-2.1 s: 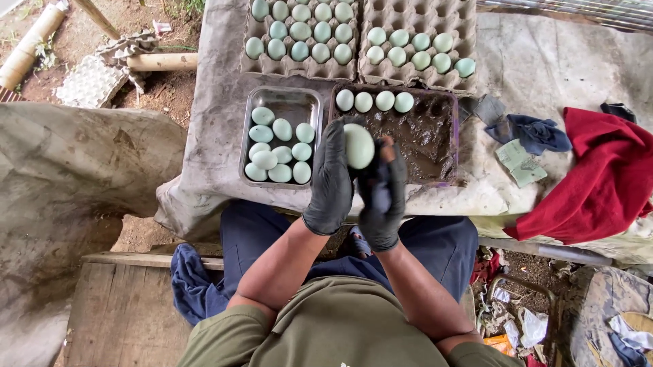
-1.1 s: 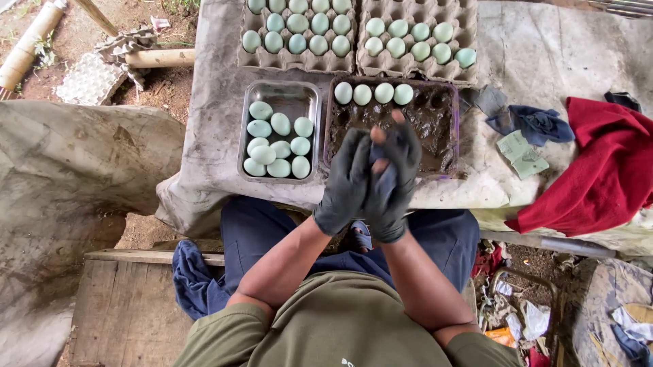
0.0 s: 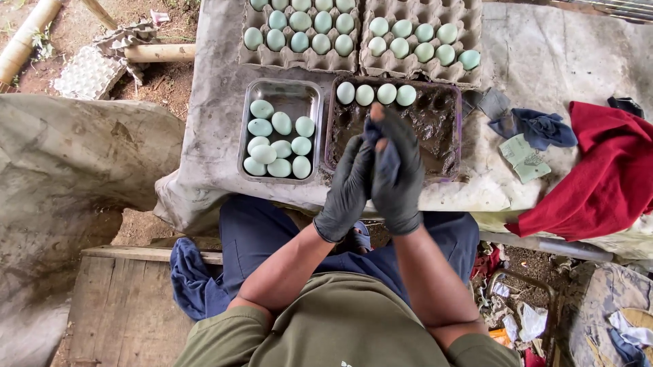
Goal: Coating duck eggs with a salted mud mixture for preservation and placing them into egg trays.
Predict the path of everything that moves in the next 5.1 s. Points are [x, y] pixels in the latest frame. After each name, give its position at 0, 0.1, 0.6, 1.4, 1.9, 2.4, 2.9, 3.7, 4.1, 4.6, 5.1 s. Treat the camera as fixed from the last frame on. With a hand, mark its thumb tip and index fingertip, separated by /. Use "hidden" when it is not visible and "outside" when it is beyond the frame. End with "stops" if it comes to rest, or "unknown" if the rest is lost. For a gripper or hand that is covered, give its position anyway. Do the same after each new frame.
pale green duck egg: [372, 170] [372, 172] [369, 164] [353, 160] [364, 186] [365, 182] [360, 168] [366, 174] [363, 159] [336, 138] [353, 149]
small dark blue wiping cloth: [382, 146] [376, 131] [383, 128] [378, 163] [377, 165] [389, 174] [374, 163] [385, 170] [391, 163] [336, 202] [377, 165]
left hand: [365, 143]/[375, 131] [362, 138]/[369, 130] [357, 140]/[362, 124] [343, 128]/[348, 126] [363, 161]/[361, 142] [349, 163]/[352, 152] [344, 145]/[356, 136] [362, 138]/[360, 135] [365, 137]/[373, 132] [326, 96]/[345, 99] [343, 127]/[361, 115]
right hand: [371, 143]/[366, 115] [364, 129]/[363, 105] [384, 116]/[374, 97] [363, 153]/[364, 129] [363, 156]/[351, 139] [377, 153]/[372, 148] [371, 156]/[360, 133] [379, 159]/[382, 137] [395, 164]/[389, 134] [328, 212]/[334, 182] [377, 161]/[382, 140]

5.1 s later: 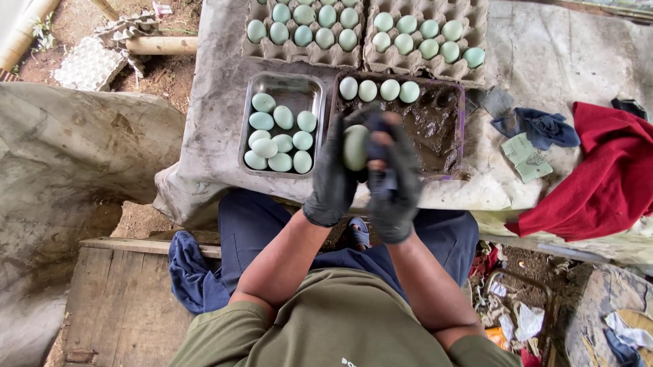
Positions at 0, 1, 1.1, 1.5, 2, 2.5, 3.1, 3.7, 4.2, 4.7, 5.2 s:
pale green duck egg: [355, 147] [363, 157] [363, 158] [366, 162] [367, 175] [370, 181] [368, 172] [373, 174] [365, 182] [436, 104] [491, 28]
small dark blue wiping cloth: [380, 163] [374, 166] [376, 166] [400, 136] [383, 190] [384, 163] [406, 159] [387, 187] [383, 199] [440, 139] [505, 34]
left hand: [346, 125]/[364, 113] [355, 141]/[365, 131] [355, 143]/[366, 138] [356, 132]/[376, 146] [355, 142]/[371, 129] [356, 153]/[368, 134] [357, 149]/[364, 124] [349, 145]/[366, 126] [372, 162]/[368, 137] [345, 117]/[334, 84] [267, 103]/[265, 85]
right hand: [380, 159]/[385, 138] [360, 157]/[363, 131] [364, 154]/[363, 134] [412, 124]/[402, 112] [353, 190]/[374, 152] [375, 169]/[363, 136] [403, 156]/[397, 132] [391, 182]/[392, 156] [362, 192]/[364, 167] [436, 111]/[443, 95] [481, 35]/[497, 20]

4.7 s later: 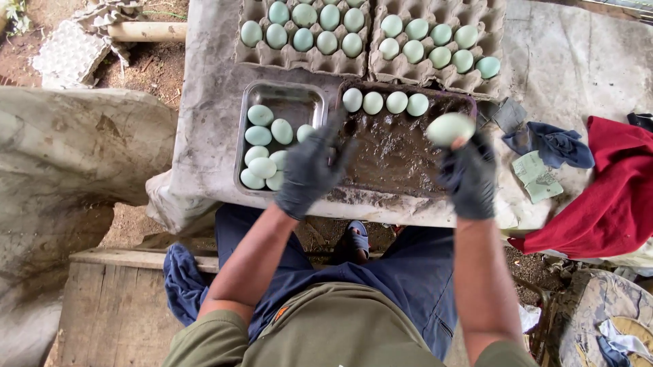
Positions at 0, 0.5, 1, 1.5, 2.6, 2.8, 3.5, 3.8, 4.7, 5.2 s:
pale green duck egg: [450, 131] [508, 34] [494, 43] stops
pale green duck egg: [260, 115] [265, 110] [263, 113] [263, 101] [370, 188] [373, 191] [384, 202] [385, 214] [385, 210] [363, 200]
small dark blue wiping cloth: [453, 169] [523, 42] [507, 49] [524, 75] [375, 247] [389, 206] [411, 211] [405, 190] [402, 199] [403, 214]
left hand: [352, 145]/[341, 112] [265, 116]/[262, 97] [264, 122]/[262, 96] [274, 111]/[265, 91] [368, 180]/[380, 164] [361, 186]/[369, 159] [357, 177]/[380, 171] [371, 180]/[383, 171] [394, 201]/[396, 187] [388, 185]/[394, 163]
right hand: [451, 139]/[458, 121] [497, 42]/[515, 26] [489, 51]/[502, 34] [517, 64]/[513, 60] [366, 240]/[373, 205] [379, 212]/[369, 175] [437, 208]/[413, 175] [426, 204]/[404, 165] [411, 211]/[397, 167] [406, 234]/[404, 179]

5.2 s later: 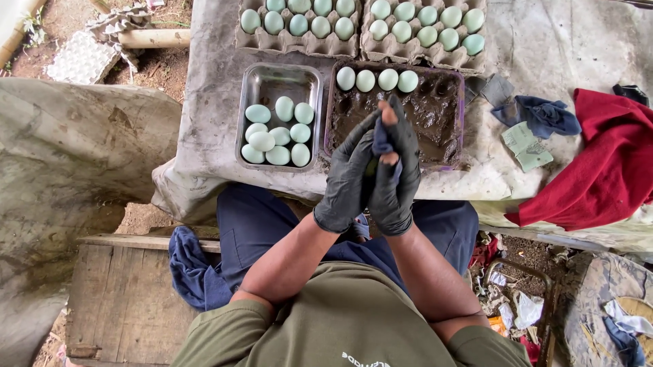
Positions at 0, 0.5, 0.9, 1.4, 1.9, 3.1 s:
pale green duck egg: [350, 143] [330, 135] [364, 148] [339, 127] hidden [356, 164]
small dark blue wiping cloth: [383, 141] [363, 188] [377, 123] [360, 158] [365, 141] [396, 174]
left hand: [373, 131]/[379, 113] [327, 94]/[348, 89] [377, 135]/[375, 118] [327, 100]/[341, 106] [360, 125]/[366, 124] [362, 133]/[363, 121]
right hand: [385, 155]/[383, 111] [368, 192]/[366, 163] [390, 133]/[379, 100] [356, 171]/[358, 158] [366, 150]/[354, 115] [383, 177]/[385, 154]

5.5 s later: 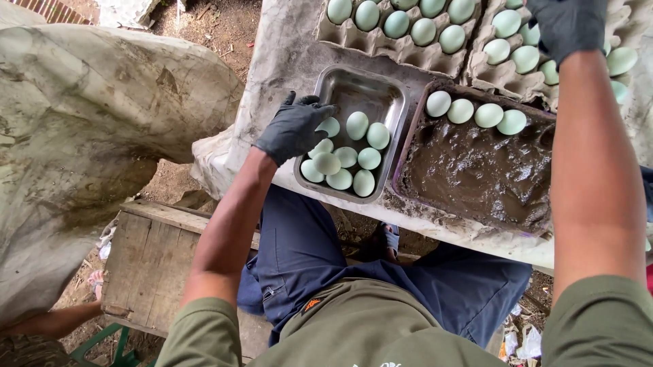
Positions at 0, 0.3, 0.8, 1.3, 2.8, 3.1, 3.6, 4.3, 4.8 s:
pale blue-green duck egg: [328, 127] [328, 128] [333, 113] [459, 237] hidden [419, 200] [439, 228] hidden hidden
small dark blue wiping cloth: hidden [533, 127] [502, 257] [493, 272] [475, 283] [439, 299] [465, 295] [480, 287] [479, 274]
left hand: [321, 133]/[330, 114] [326, 137]/[323, 121] [343, 126]/[338, 99] [455, 225]/[453, 186] [426, 199]/[441, 188] [403, 170]/[410, 158] [425, 191]/[432, 188] [450, 238]/[456, 221] [465, 259]/[464, 218]

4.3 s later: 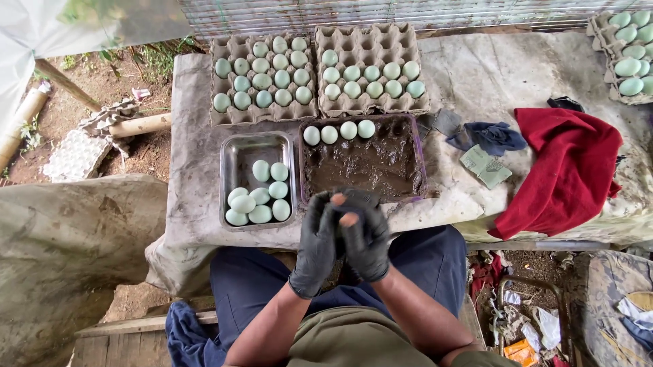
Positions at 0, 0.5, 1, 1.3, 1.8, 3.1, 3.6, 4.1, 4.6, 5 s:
pale green duck egg: [330, 57] [330, 57] [330, 57] [330, 57] [330, 57] [330, 57] [320, 46] [270, 93] [319, 154] hidden
pale blue-green duck egg: hidden hidden [327, 206] [336, 214] [319, 207] hidden hidden [345, 54] stops
small dark blue wiping cloth: [342, 214] [336, 205] [344, 233] [340, 241] [340, 220] hidden hidden [323, 116] [339, 152] [327, 187]
left hand: [331, 203]/[333, 191] [331, 204]/[328, 182] [314, 198]/[318, 189] [323, 197]/[333, 188] [290, 187]/[298, 177] [280, 266]/[287, 262] [278, 267]/[285, 262] [279, 152]/[279, 141] [309, 142]/[319, 140] [325, 172]/[327, 163]
right hand: [345, 211]/[336, 203] [342, 207]/[333, 188] [332, 224]/[342, 195] [330, 225]/[333, 197] [313, 224]/[317, 192] [332, 61]/[334, 43] [331, 60]/[328, 43] [297, 126]/[292, 95] [343, 148]/[339, 123] [312, 186]/[306, 164]

